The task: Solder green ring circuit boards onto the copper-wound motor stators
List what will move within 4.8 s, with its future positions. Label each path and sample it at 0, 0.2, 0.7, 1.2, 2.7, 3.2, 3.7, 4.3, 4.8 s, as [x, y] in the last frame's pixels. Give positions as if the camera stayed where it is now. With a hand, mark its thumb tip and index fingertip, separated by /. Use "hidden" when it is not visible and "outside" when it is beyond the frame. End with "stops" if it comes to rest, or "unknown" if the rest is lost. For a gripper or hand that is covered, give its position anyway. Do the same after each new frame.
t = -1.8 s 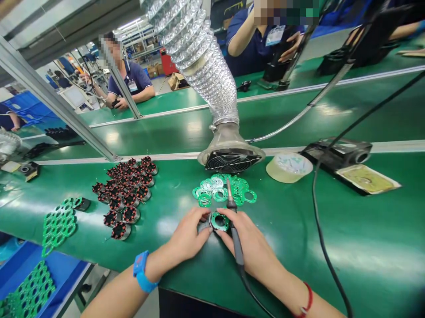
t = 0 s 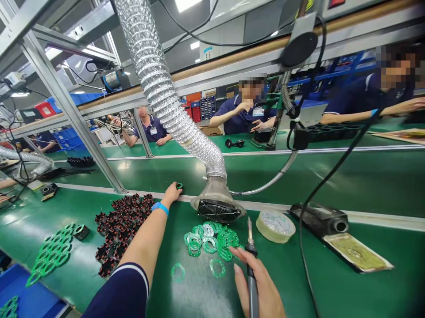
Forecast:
soldering iron: [252, 274] [245, 272] [224, 283] [218, 286] [203, 271] [205, 269] [237, 292] [241, 299] [241, 304]
stator with green ring board: [179, 186] [140, 194] stops
copper-wound motor stator: hidden hidden hidden [148, 242] [175, 255] [177, 258] [182, 258] [185, 258] [185, 258]
left hand: [183, 186]/[180, 181] [179, 202]/[178, 195] [186, 275]/[186, 267] [153, 251]/[152, 246] [178, 268]/[185, 246] [178, 269]/[185, 252] [184, 272]/[188, 251] [187, 269]/[192, 250] [187, 267]/[192, 250]
right hand: [237, 265]/[236, 249] [234, 266]/[231, 251] [215, 276]/[212, 261] [208, 281]/[204, 266] [195, 269]/[193, 252] [198, 269]/[194, 253] [221, 282]/[218, 267] [221, 285]/[219, 279] [222, 290]/[219, 281]

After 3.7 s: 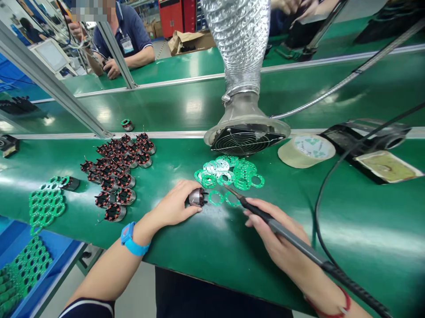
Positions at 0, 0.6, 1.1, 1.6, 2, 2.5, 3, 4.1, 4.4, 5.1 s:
soldering iron: [272, 223] [271, 225] [271, 229] [267, 236] [270, 239] [259, 243] [267, 240] [268, 240] [329, 228] [354, 221]
right hand: [250, 215]/[244, 201] [248, 216]/[240, 209] [248, 220]/[242, 211] [243, 223]/[238, 215] [247, 227]/[243, 216] [239, 227]/[235, 221] [244, 226]/[240, 217] [248, 228]/[243, 217] [299, 215]/[305, 205] [320, 203]/[321, 181]

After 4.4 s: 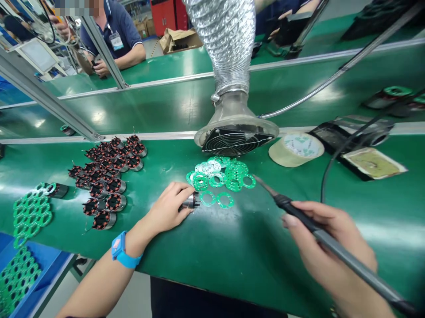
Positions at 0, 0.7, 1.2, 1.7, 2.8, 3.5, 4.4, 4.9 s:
soldering iron: [315, 230] [339, 222] [246, 227] [227, 221] [213, 216] [235, 222] [221, 220] [228, 212]
copper-wound motor stator: [190, 201] [188, 201] [193, 210] [200, 214] [203, 212] [210, 217] [205, 213] [206, 211]
green ring circuit board: [208, 199] [208, 199] [224, 206] [213, 209] [207, 208] [211, 213] [207, 209] [207, 208]
left hand: [192, 207]/[198, 192] [192, 208]/[195, 191] [202, 223]/[199, 199] [202, 224]/[206, 204] [201, 216]/[202, 205] [213, 224]/[221, 210] [204, 225]/[206, 200] [204, 219]/[203, 207]
right hand: [286, 217]/[293, 206] [306, 204]/[307, 182] [222, 214]/[227, 201] [206, 216]/[211, 196] [204, 215]/[194, 197] [221, 218]/[220, 200] [213, 222]/[205, 199] [208, 215]/[211, 202]

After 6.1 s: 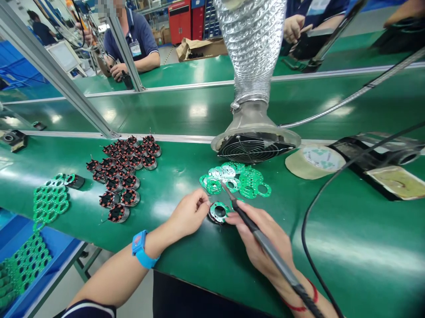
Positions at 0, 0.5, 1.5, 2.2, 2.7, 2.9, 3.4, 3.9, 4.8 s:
soldering iron: [258, 234] [279, 244] [251, 222] [239, 235] [275, 240] [274, 241] [240, 229] [244, 221] [240, 233]
green ring circuit board: [219, 211] [219, 212] [227, 207] [217, 213] [218, 212] [218, 211] [218, 211] [226, 209] [218, 208]
left hand: [209, 203]/[208, 207] [209, 203]/[209, 206] [213, 212]/[214, 216] [211, 206]/[210, 211] [205, 204]/[206, 207] [205, 204]/[206, 207] [205, 203]/[206, 206] [211, 213]/[212, 215] [207, 202]/[208, 206]
right hand: [239, 223]/[236, 205] [255, 233]/[246, 223] [228, 215]/[233, 195] [226, 221]/[217, 208] [254, 233]/[245, 219] [254, 233]/[244, 220] [226, 220]/[219, 200] [222, 218]/[228, 197] [223, 219]/[219, 202]

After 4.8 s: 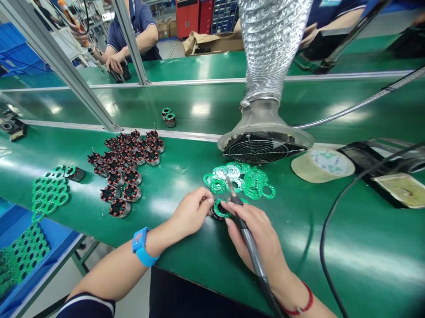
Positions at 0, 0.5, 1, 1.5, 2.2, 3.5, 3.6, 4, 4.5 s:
soldering iron: [246, 234] [236, 221] [231, 232] [274, 243] [279, 241] [234, 232] [237, 228] [247, 222] [260, 227]
copper-wound motor stator: [219, 210] [217, 210] [215, 211] [217, 210] [219, 208] [216, 210] [217, 211] [227, 206] [223, 208]
left hand: [211, 201]/[212, 205] [206, 199]/[208, 205] [207, 198]/[206, 204] [209, 198]/[205, 203] [209, 197]/[208, 204] [221, 217]/[222, 200] [220, 218]/[226, 201] [220, 215]/[226, 196] [219, 213]/[219, 192]
right hand: [227, 219]/[225, 201] [217, 215]/[218, 196] [221, 219]/[210, 206] [250, 228]/[248, 210] [255, 232]/[249, 217] [220, 222]/[223, 202] [219, 221]/[226, 199] [229, 212]/[235, 197] [241, 216]/[244, 198]

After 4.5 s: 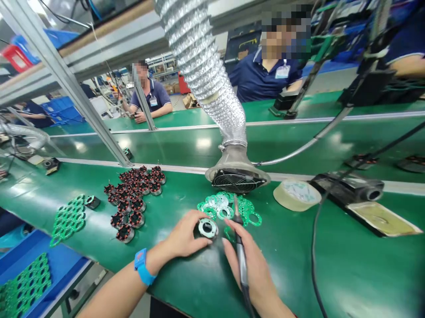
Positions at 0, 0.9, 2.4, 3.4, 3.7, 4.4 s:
soldering iron: [240, 249] [266, 254] [274, 255] [279, 258] [278, 263] [279, 262]
copper-wound motor stator: [207, 230] [186, 181] stops
green ring circuit board: [208, 227] [185, 178] stops
copper-wound motor stator: hidden [161, 202] [209, 230] stops
left hand: [208, 237]/[207, 217] [167, 205]/[166, 204] [209, 241]/[214, 221] stops
right hand: [225, 239]/[226, 222] [248, 244]/[246, 229] [250, 241]/[246, 238] [256, 244]/[252, 244] stops

